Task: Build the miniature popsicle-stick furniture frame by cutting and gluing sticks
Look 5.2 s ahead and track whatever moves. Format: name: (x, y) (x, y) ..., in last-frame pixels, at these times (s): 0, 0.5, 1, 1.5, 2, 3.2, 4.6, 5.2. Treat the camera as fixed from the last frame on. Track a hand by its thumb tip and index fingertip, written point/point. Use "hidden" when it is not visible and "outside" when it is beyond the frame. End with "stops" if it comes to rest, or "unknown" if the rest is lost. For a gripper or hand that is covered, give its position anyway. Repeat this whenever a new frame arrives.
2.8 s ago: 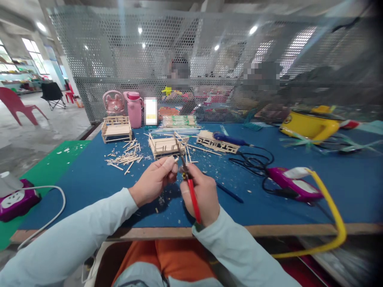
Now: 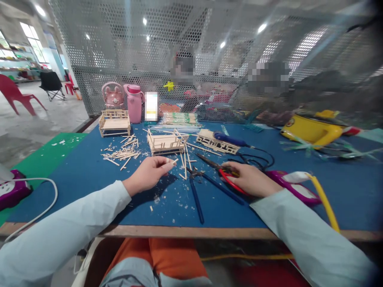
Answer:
short thin wooden stick: (175, 161) (166, 151) (157, 139) (158, 140) (162, 138) (161, 138) (160, 140) (157, 145)
left hand: (177, 164)/(171, 174) (172, 151)/(165, 161) (153, 149)/(151, 126) (157, 146)/(156, 126) (157, 144)/(156, 128) (157, 146)/(157, 127) (156, 147)/(156, 127) (158, 152)/(158, 133)
right hand: (227, 177)/(223, 170) (166, 151)/(166, 155) (161, 142)/(160, 144) (159, 141)/(158, 142) (169, 135)/(165, 132) (163, 142)/(158, 141) (163, 139)/(158, 138) (160, 147)/(161, 146)

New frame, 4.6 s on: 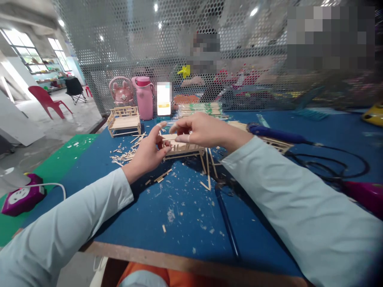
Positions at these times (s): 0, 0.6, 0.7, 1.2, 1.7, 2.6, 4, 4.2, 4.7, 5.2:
short thin wooden stick: (172, 140) (169, 147) (168, 148) (167, 151) (166, 150) (168, 148) (167, 147) (165, 147) (167, 150) (166, 151)
left hand: (168, 148)/(167, 124) (170, 154)/(170, 131) (171, 156)/(171, 132) (170, 163)/(164, 140) (172, 157)/(170, 155) (172, 155)/(171, 155) (170, 159)/(169, 156) (174, 161)/(164, 141) (173, 154)/(158, 170) (174, 158)/(165, 166)
right hand: (176, 138)/(170, 137) (171, 149)/(173, 148) (172, 148)/(174, 148) (171, 150)/(173, 147) (170, 148)/(172, 147) (176, 149)/(173, 145) (168, 150)/(171, 152) stops

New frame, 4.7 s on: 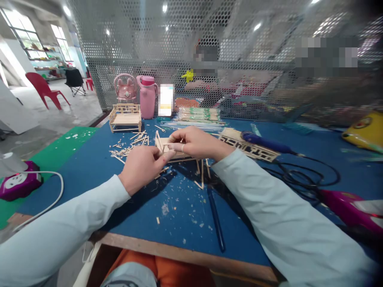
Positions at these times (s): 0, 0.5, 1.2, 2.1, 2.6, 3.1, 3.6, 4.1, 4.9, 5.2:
scissors with red and yellow handles: hidden hidden (252, 180) (281, 186) (197, 183) (187, 184) (189, 187) (190, 194) (189, 191) (190, 190)
short thin wooden stick: (166, 148) (166, 149) hidden (191, 175) (184, 166) (176, 157) (179, 160) (179, 164) (173, 160) (175, 167)
left hand: (172, 153)/(157, 166) (173, 156)/(163, 164) (163, 155)/(159, 163) (189, 174)/(176, 186) (173, 154)/(165, 175) (173, 155)/(167, 174) (173, 159)/(167, 180) (175, 162)/(165, 184) (173, 163)/(165, 181) (178, 164)/(166, 185)
right hand: (170, 147)/(169, 150) (169, 147)/(169, 150) (245, 139)/(243, 139) (284, 223)/(258, 196) (192, 189)/(181, 178) (188, 200)/(171, 178) (174, 203)/(170, 185) (180, 212)/(178, 201) (183, 206)/(175, 187) (187, 207)/(177, 186)

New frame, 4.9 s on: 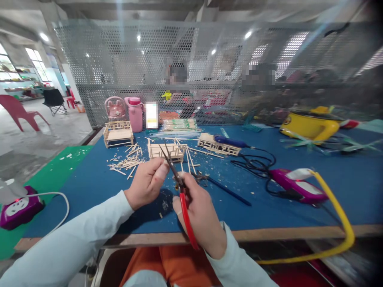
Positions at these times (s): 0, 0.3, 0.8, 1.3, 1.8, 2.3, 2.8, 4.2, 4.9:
scissors with red and yellow handles: (181, 187) (182, 185) (184, 186) (183, 184) (183, 184) (188, 178) (203, 173) (233, 171) hidden
short thin wooden stick: (167, 163) (169, 167) (170, 168) (170, 163) (171, 165) (174, 166) (174, 168) (170, 164) (167, 160)
left hand: (167, 165)/(163, 179) (171, 164)/(164, 182) (173, 165)/(165, 179) (169, 167)/(166, 177) (170, 168)/(166, 182) (173, 165)/(168, 180) (175, 166)/(165, 185) (174, 165)/(171, 173) (169, 162)/(170, 167)
right hand: (179, 197)/(171, 184) (182, 197)/(173, 182) (186, 197)/(179, 191) (184, 197)/(179, 189) (184, 200)/(176, 189) (177, 187)/(176, 174) (187, 172)/(186, 170) (217, 176)/(225, 167) (169, 156)/(168, 161)

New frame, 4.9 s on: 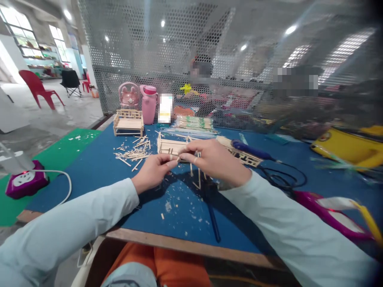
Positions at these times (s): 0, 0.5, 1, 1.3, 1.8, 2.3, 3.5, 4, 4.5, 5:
short thin wooden stick: (178, 159) (166, 142) (164, 143) (168, 143) (169, 143) (164, 142) stops
left hand: (180, 161)/(179, 166) (155, 137)/(155, 142) (166, 153)/(164, 129) (168, 150)/(165, 130) (169, 149)/(166, 131) (163, 156)/(164, 130) (166, 149)/(164, 131) (167, 148)/(164, 130) (158, 142)/(158, 131) (161, 148)/(162, 150)
right hand: (181, 155)/(178, 159) (170, 142)/(169, 146) (167, 147)/(165, 147) (177, 144)/(168, 137) (169, 146)/(163, 133) (167, 144)/(163, 133) (173, 144)/(168, 144) (168, 145)/(161, 133) stops

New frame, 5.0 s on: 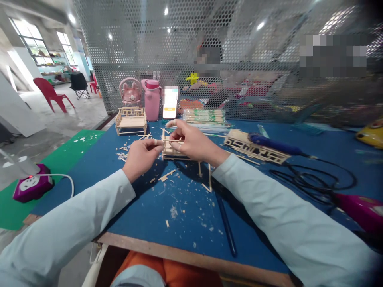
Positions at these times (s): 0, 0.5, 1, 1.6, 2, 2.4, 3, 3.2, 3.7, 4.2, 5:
short thin wooden stick: (168, 141) (169, 147) (175, 152) (185, 165) (182, 160) (181, 163) (180, 173) (179, 172) (180, 174) (177, 169) (180, 173)
left hand: (164, 147)/(165, 149) (176, 150)/(172, 161) (184, 156)/(179, 168) (193, 172)/(187, 182) (188, 165)/(186, 176) (192, 169)/(184, 178) (195, 175)/(180, 188) (194, 174)/(185, 183) (194, 184)/(185, 181) (192, 178)/(185, 178) (190, 182)/(187, 178)
right hand: (173, 144)/(165, 130) (171, 144)/(165, 130) (186, 148)/(180, 150) (192, 171)/(193, 178) (205, 162)/(207, 174) (186, 171)/(182, 174) (189, 181)/(189, 181) (195, 179)/(196, 186) (193, 177)/(188, 180) (210, 185)/(211, 194) (194, 187)/(190, 194)

